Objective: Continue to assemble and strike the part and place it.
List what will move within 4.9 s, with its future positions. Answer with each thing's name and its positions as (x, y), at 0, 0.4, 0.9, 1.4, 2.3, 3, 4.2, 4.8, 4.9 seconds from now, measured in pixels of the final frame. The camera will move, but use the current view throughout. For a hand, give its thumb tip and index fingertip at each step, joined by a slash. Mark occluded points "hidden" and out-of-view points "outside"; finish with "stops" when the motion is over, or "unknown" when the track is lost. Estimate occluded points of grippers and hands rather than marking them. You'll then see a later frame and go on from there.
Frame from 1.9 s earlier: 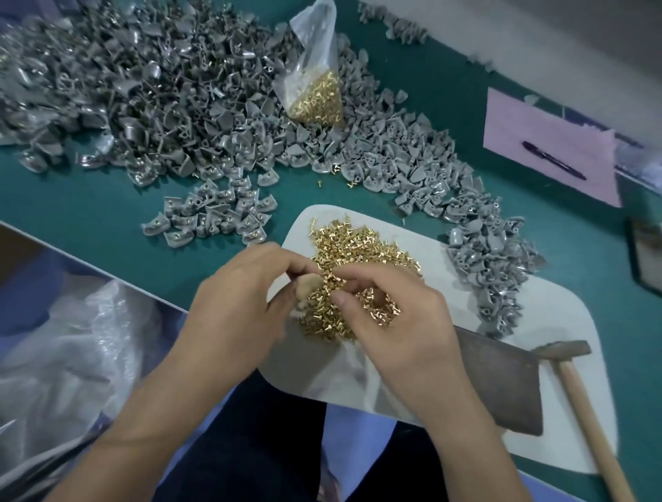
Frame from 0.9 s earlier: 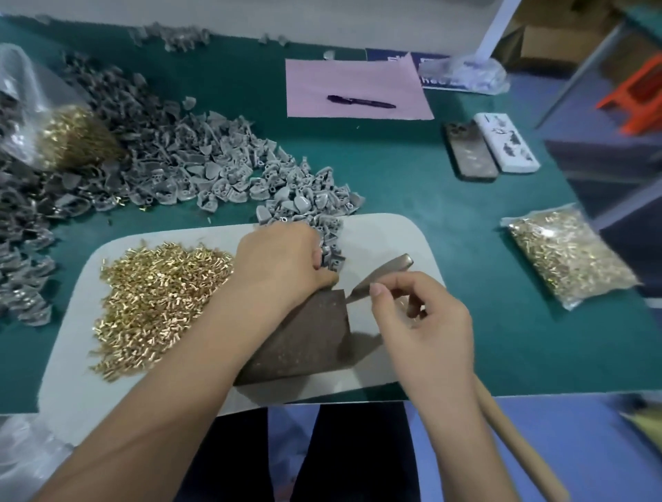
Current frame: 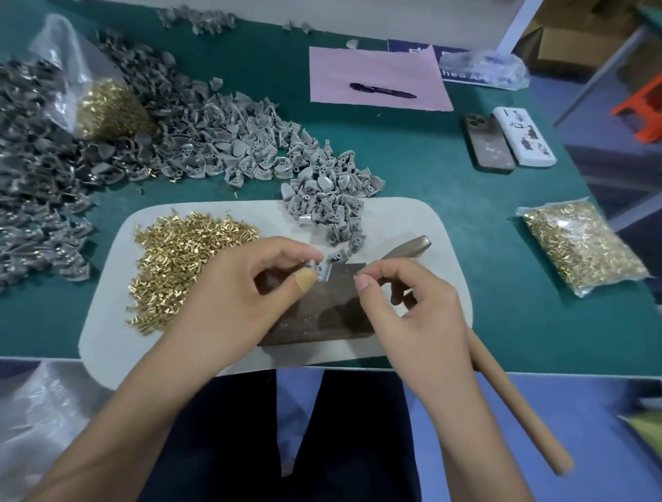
wooden-handled hammer: (408, 252) (408, 252) (408, 252) (408, 252) (408, 252) (398, 261) (354, 276) (417, 266) (421, 269)
small grey plastic part: (322, 270) (297, 306) (288, 306) (292, 307) (294, 305) (318, 293) stops
small brass rivet: (356, 277) (298, 301) (288, 300) (292, 300) (293, 299) (318, 291) stops
left hand: (313, 277)/(323, 259) (292, 306)/(298, 291) (285, 309)/(286, 298) (286, 308)/(288, 298) (288, 305)/(289, 297) (311, 294)/(307, 289) stops
right hand: (362, 280)/(360, 287) (309, 312)/(306, 313) (300, 304)/(305, 313) (311, 304)/(305, 315) (305, 301)/(306, 305) (402, 268)/(391, 284) (362, 293)/(354, 267) (426, 291)/(419, 256) (425, 294)/(421, 259)

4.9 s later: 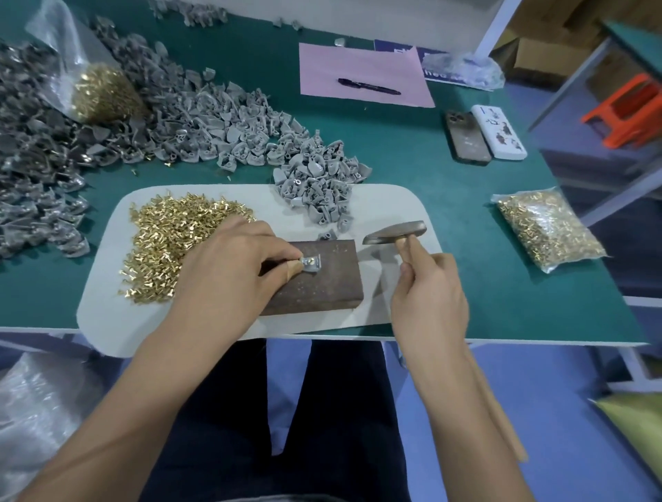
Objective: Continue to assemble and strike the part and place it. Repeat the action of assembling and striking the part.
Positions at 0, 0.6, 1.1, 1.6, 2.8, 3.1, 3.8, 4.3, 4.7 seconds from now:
small grey plastic part: (311, 264) (245, 248) (80, 265) hidden hidden hidden hidden hidden hidden
small brass rivet: hidden hidden hidden hidden hidden (191, 197) (382, 223) (321, 262) (300, 268)
left hand: (303, 265)/(299, 259) (233, 253)/(233, 245) (73, 276)/(79, 266) (96, 247)/(88, 202) (108, 245)/(108, 225) (156, 217)/(162, 203) (329, 235)/(328, 230) (297, 276)/(305, 251) (290, 282)/(298, 276)
right hand: (408, 269)/(404, 238) (259, 242)/(256, 236) (88, 260)/(79, 256) (123, 209)/(120, 214) (146, 217)/(131, 217) (196, 195)/(188, 196) (384, 227)/(380, 216) (327, 267)/(323, 263) (309, 275)/(302, 270)

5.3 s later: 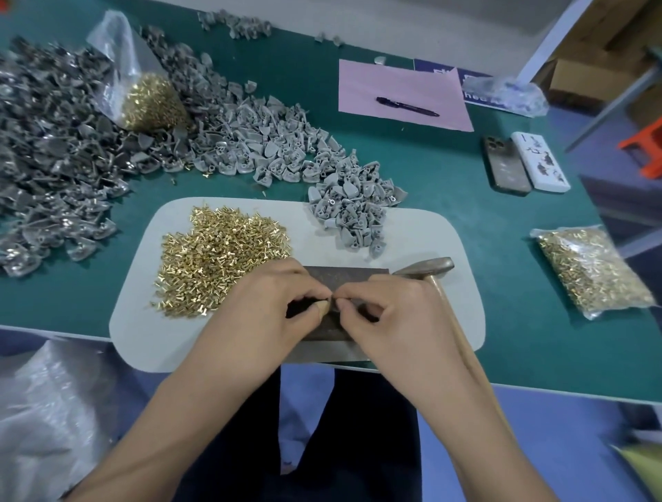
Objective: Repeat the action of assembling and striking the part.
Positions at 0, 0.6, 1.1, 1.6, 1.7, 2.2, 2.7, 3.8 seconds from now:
wooden-handled hammer: (431, 281) (431, 281) (429, 284) (414, 292) (430, 285) (404, 292) (434, 273) (435, 280)
small grey plastic part: (333, 304) (345, 303) (370, 302) (367, 298) (368, 297) (363, 297) (364, 295) (92, 283)
small brass rivet: (333, 298) (344, 301) (370, 300) (368, 297) (369, 296) (367, 295) (364, 294) hidden
left hand: (323, 307)/(335, 302) (334, 307)/(337, 301) (361, 302)/(362, 295) (360, 299)/(360, 292) (361, 300)/(361, 292) (351, 302)/(355, 290) (355, 299)/(353, 287) (87, 288)/(88, 289)
right hand: (340, 301)/(334, 308) (373, 286)/(365, 275) (430, 298)/(438, 285) (425, 299)/(406, 296) (441, 293)/(419, 290) (422, 293)/(407, 286) (439, 283)/(431, 274) (98, 275)/(98, 277)

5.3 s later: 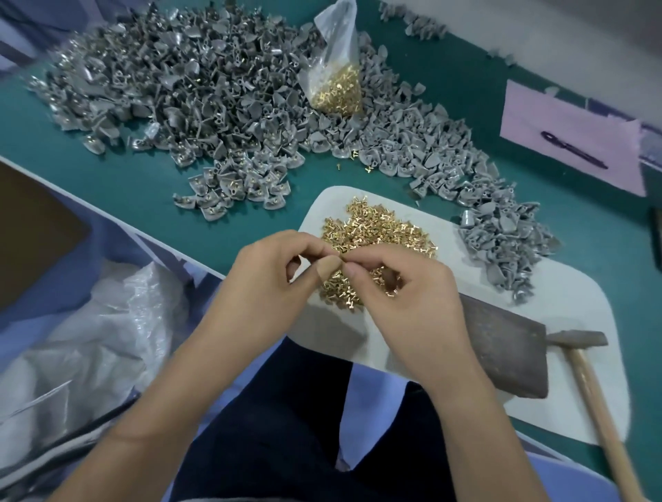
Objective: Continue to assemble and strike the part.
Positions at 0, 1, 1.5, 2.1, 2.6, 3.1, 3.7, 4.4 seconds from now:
small grey plastic part: hidden hidden hidden (520, 326) (497, 338) (493, 334) (491, 334) (517, 343)
small brass rivet: (341, 259) hidden hidden hidden (527, 338) (497, 330) (494, 329) (519, 341)
left hand: (333, 261)/(339, 265) (504, 270)/(517, 264) (500, 283)/(502, 273) (513, 334)/(512, 323) (481, 339)/(496, 317) (479, 334)/(492, 329) (482, 335)/(492, 329) (508, 342)/(513, 338)
right hand: (351, 268)/(343, 260) (579, 325)/(584, 327) (581, 335)/(588, 337) (579, 341)/(576, 346) (533, 343)/(532, 340) (504, 333)/(499, 335) (505, 335)/(501, 336) (584, 368)/(603, 361)

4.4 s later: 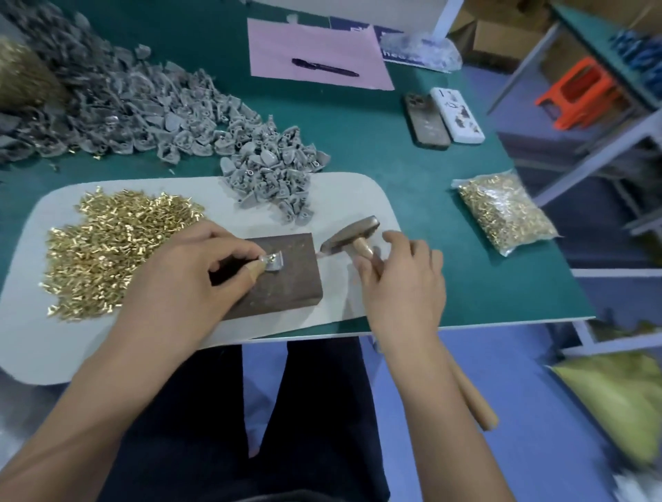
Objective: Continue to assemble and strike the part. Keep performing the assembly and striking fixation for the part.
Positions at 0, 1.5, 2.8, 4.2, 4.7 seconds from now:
wooden-handled hammer: (362, 247) (294, 246) (357, 251) stops
small grey plastic part: (272, 262) (269, 264) (120, 250) outside outside
left hand: (262, 265)/(267, 259) (260, 260)/(257, 254) (83, 252)/(89, 255) (47, 253)/(57, 237) (77, 262)/(87, 249)
right hand: (363, 252)/(379, 239) (305, 257)/(303, 226) (113, 254)/(99, 238) (94, 256)/(107, 227) (117, 254)/(113, 252)

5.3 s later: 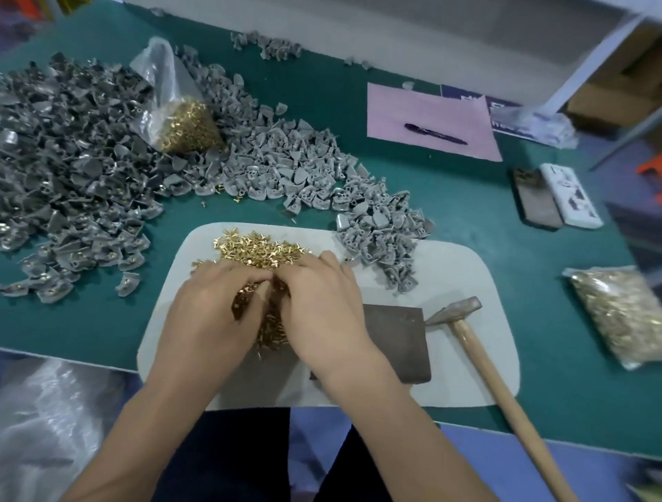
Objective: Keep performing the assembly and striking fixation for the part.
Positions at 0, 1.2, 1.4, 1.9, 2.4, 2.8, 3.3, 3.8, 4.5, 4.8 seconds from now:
wooden-handled hammer: (463, 332) (463, 332) (463, 332) (463, 332) (463, 332) (463, 332) (463, 332) (466, 334) (441, 346) (435, 349)
small grey plastic part: hidden hidden (388, 312) (381, 331) (374, 349) (376, 348) (379, 351) (389, 352) stops
small brass rivet: hidden (419, 284) (428, 293) (431, 340) (379, 346) (379, 346) (378, 346) (389, 350) (390, 350) hidden
left hand: (261, 291)/(270, 278) (373, 260)/(365, 261) (404, 323)/(391, 312) (395, 353)/(401, 337) (375, 353)/(379, 341) (366, 353)/(376, 344) (369, 353)/(374, 347) (378, 354)/(378, 349) stops
right hand: (290, 292)/(271, 280) (421, 288)/(420, 281) (429, 301)/(432, 298) (434, 348)/(433, 344) (389, 350)/(383, 349) (386, 342)/(380, 345) (389, 341)/(378, 337) (453, 342)/(470, 319) (448, 360)/(428, 348) (438, 367)/(434, 331)

